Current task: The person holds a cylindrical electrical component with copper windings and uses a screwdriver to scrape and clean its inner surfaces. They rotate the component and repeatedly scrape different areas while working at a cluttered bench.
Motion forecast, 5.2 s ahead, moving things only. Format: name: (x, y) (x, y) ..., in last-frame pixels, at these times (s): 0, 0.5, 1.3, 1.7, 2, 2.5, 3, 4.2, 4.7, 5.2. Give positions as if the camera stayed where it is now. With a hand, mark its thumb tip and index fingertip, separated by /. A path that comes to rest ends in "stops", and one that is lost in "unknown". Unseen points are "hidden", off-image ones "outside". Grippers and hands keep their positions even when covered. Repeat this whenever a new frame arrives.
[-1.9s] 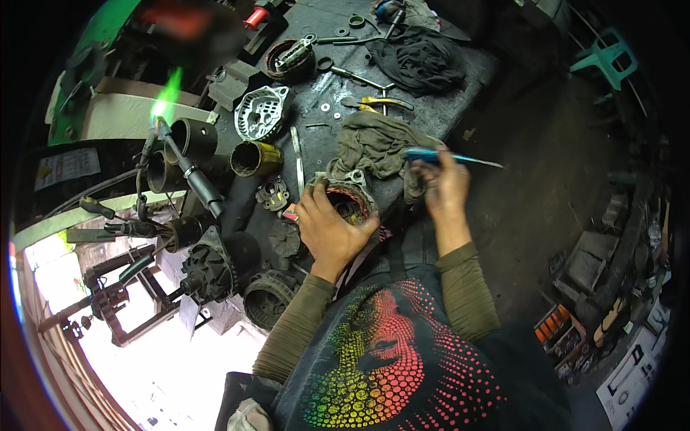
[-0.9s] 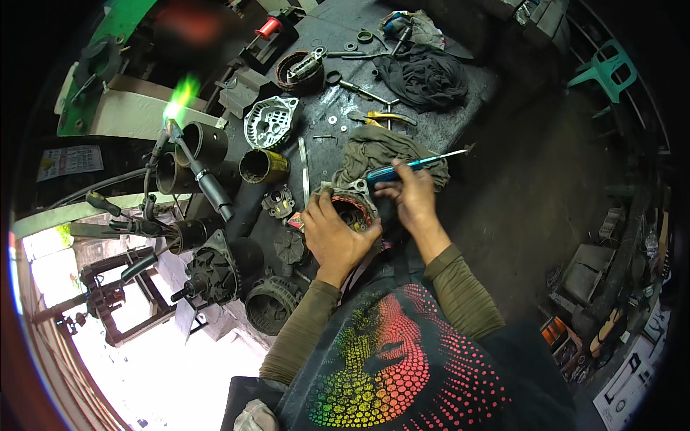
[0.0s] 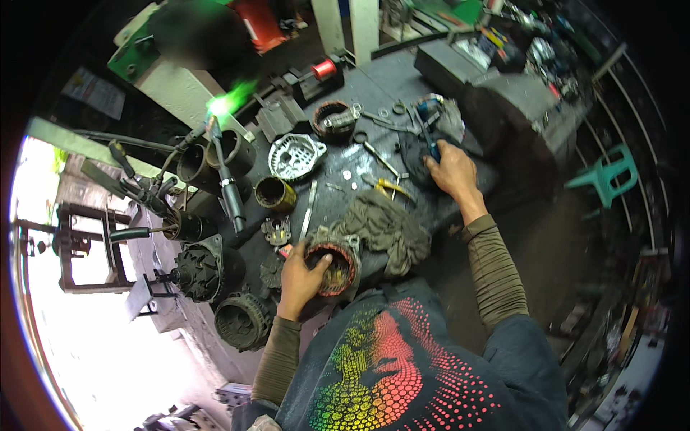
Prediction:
alternator housing with copper windings: (331, 268) (323, 251) (338, 255) (337, 261) (338, 239) (332, 243) (330, 243) (335, 248) stops
blue-handled screwdriver: (430, 141) (394, 167) stops
flat metal strip: (308, 210) (308, 210) (308, 210) (308, 210) (308, 210) (308, 210) (308, 210) (319, 220) (322, 160) (143, 127)
left hand: (329, 257)/(309, 237) (313, 250)/(306, 247) (326, 271)/(310, 263) (329, 275)/(313, 264) (333, 256)/(317, 247) (355, 261)/(334, 267) (337, 273)/(317, 265) (309, 301)/(300, 294) (307, 204)/(284, 182) (143, 152)/(143, 155)
right hand: (426, 159)/(437, 150) (413, 159)/(412, 147) (453, 159)/(457, 148) (409, 197)/(402, 182) (367, 239)/(363, 218) (341, 224)/(329, 202) (346, 232)/(346, 211) (328, 189)/(326, 187) (359, 145)/(360, 138) (308, 177)/(304, 160)

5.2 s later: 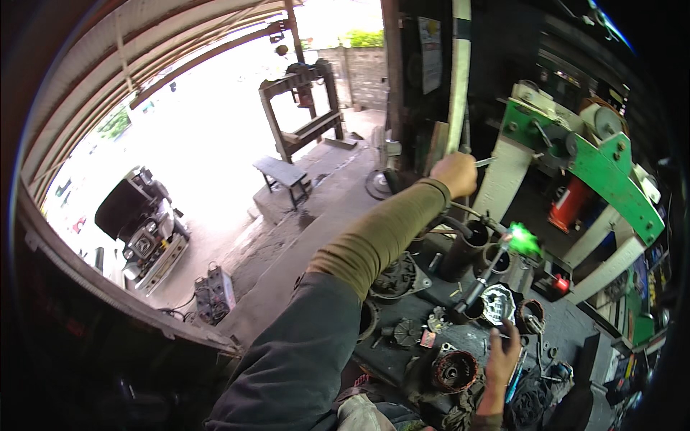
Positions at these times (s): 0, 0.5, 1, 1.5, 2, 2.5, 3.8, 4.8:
large copper-tipped soldering iron: (484, 276) (485, 276) (482, 278) (486, 278) (496, 278) (510, 324) (549, 401) (547, 384)
flat metal strip: (478, 164) (460, 191) (432, 186) (423, 185) (439, 187) (475, 207) (504, 355) (480, 339)
left hand: (468, 181)/(463, 180) (449, 195)/(450, 190) (455, 200)/(454, 194) (453, 202)/(451, 197) (452, 194)/(450, 187) (474, 220)/(463, 233) (497, 356)/(484, 353) (475, 342)/(464, 342)
right hand: (496, 330)/(505, 319) (480, 303)/(466, 302) (481, 289)/(468, 292) (473, 290)/(463, 293) (472, 296)/(470, 294) (516, 340)/(522, 338) (544, 425)/(557, 420) (555, 413)/(573, 395)

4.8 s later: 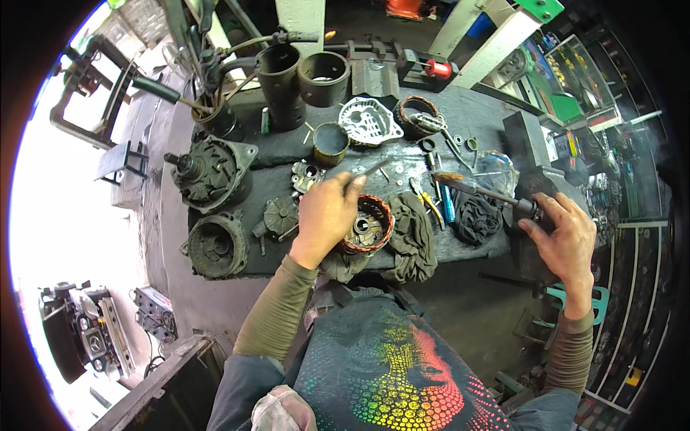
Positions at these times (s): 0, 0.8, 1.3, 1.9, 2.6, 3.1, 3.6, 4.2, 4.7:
large copper-tipped soldering iron: (498, 197) (405, 199) (391, 197) (374, 197) (373, 199) (377, 197) (382, 194) (396, 196) (427, 197)
left hand: (362, 179)/(350, 186) (357, 246)/(340, 217) (357, 244)/(340, 216) (358, 239)/(343, 213) (359, 238)/(344, 212) (358, 237)/(343, 213) (360, 237)/(342, 212) (354, 237)/(344, 213) (351, 239)/(340, 218)
right hand: (526, 225)/(538, 197) (431, 206)/(427, 191) (419, 200)/(409, 185) (399, 193)/(402, 191) (397, 200)/(400, 198) (402, 195)/(402, 193) (405, 189)/(404, 183) (425, 194)/(422, 190) (462, 209)/(461, 189)

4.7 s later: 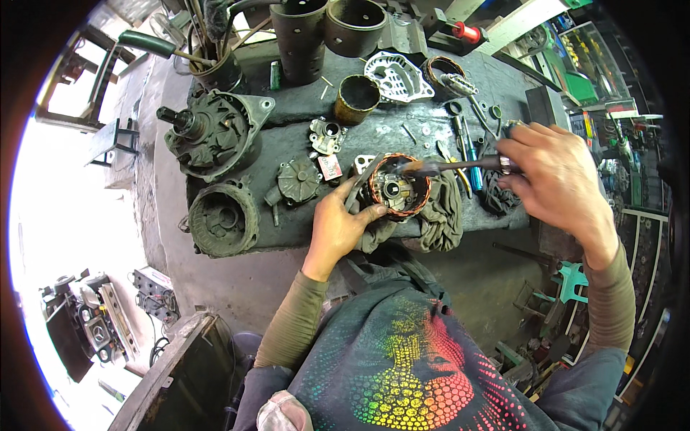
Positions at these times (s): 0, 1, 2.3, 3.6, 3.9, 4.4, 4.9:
alternator housing with copper windings: (398, 186) (397, 190) (396, 186) (412, 199) stops
large copper-tipped soldering iron: (474, 164) (497, 156) (451, 195) (445, 233) stops
flat metal strip: hidden (370, 165) (342, 181) (355, 176) stops
left hand: (380, 205)/(365, 182) (366, 171)/(358, 166) (376, 179)/(370, 171) (395, 195)/(379, 173) stops
right hand: (511, 180)/(511, 160) (540, 192)/(542, 150) (483, 209)/(483, 198) (467, 271)/(473, 244) (468, 266)/(473, 247) (471, 259)/(469, 235) (471, 262)/(471, 240)

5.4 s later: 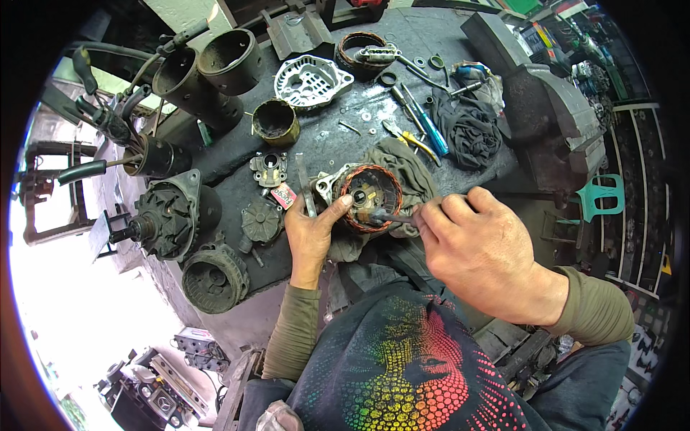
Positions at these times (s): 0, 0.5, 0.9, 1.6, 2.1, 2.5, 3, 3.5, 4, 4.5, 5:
alternator housing with copper windings: (371, 197) (369, 197) (370, 197) (372, 198) (371, 199) (366, 195) (355, 193) (354, 194) (368, 195) (369, 192) (355, 183)
large copper-tipped soldering iron: (408, 219) (416, 221) (413, 220) (404, 226) (410, 224) (452, 209) (479, 184) (472, 185) stops
flat metal strip: (307, 195) (307, 194) (306, 194) (310, 197) (309, 196) (305, 194) (298, 191) (297, 190) (306, 190) (307, 186) (299, 168)
left hand: (349, 198)/(334, 183) (348, 197)/(333, 183) (348, 197)/(334, 184) (352, 200)/(336, 184) (351, 198)/(335, 184) (343, 194)/(331, 183) (326, 186)/(322, 185) (324, 187)/(320, 189) (347, 194)/(330, 181) (345, 189)/(330, 179) (327, 165)/(323, 174)
right hand: (445, 247)/(442, 231) (453, 245)/(452, 231) (448, 245)/(448, 230) (436, 262)/(438, 249) (441, 249)/(442, 237) (501, 233)/(477, 196) (520, 222)/(517, 181) (510, 224)/(504, 200) (499, 231)/(496, 208) (495, 229)/(491, 213) (495, 231)/(490, 217)

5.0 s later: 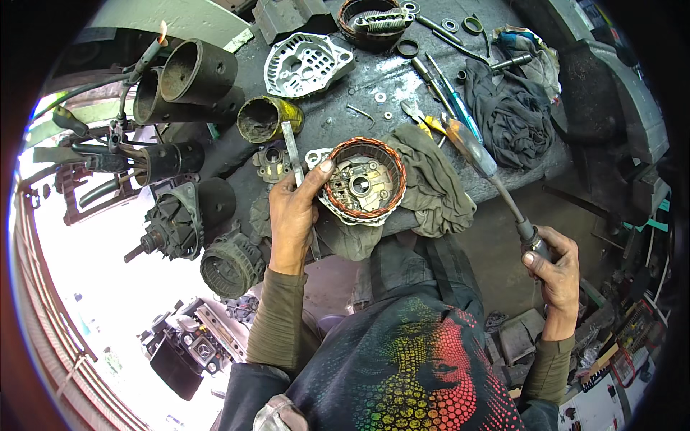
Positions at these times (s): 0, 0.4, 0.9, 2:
large copper-tipped soldering iron: (503, 194) (493, 205) (442, 174) (409, 179)
right hand: (521, 259)/(523, 235) (524, 259)/(531, 219) (497, 193)/(474, 159) (463, 197)/(447, 175)

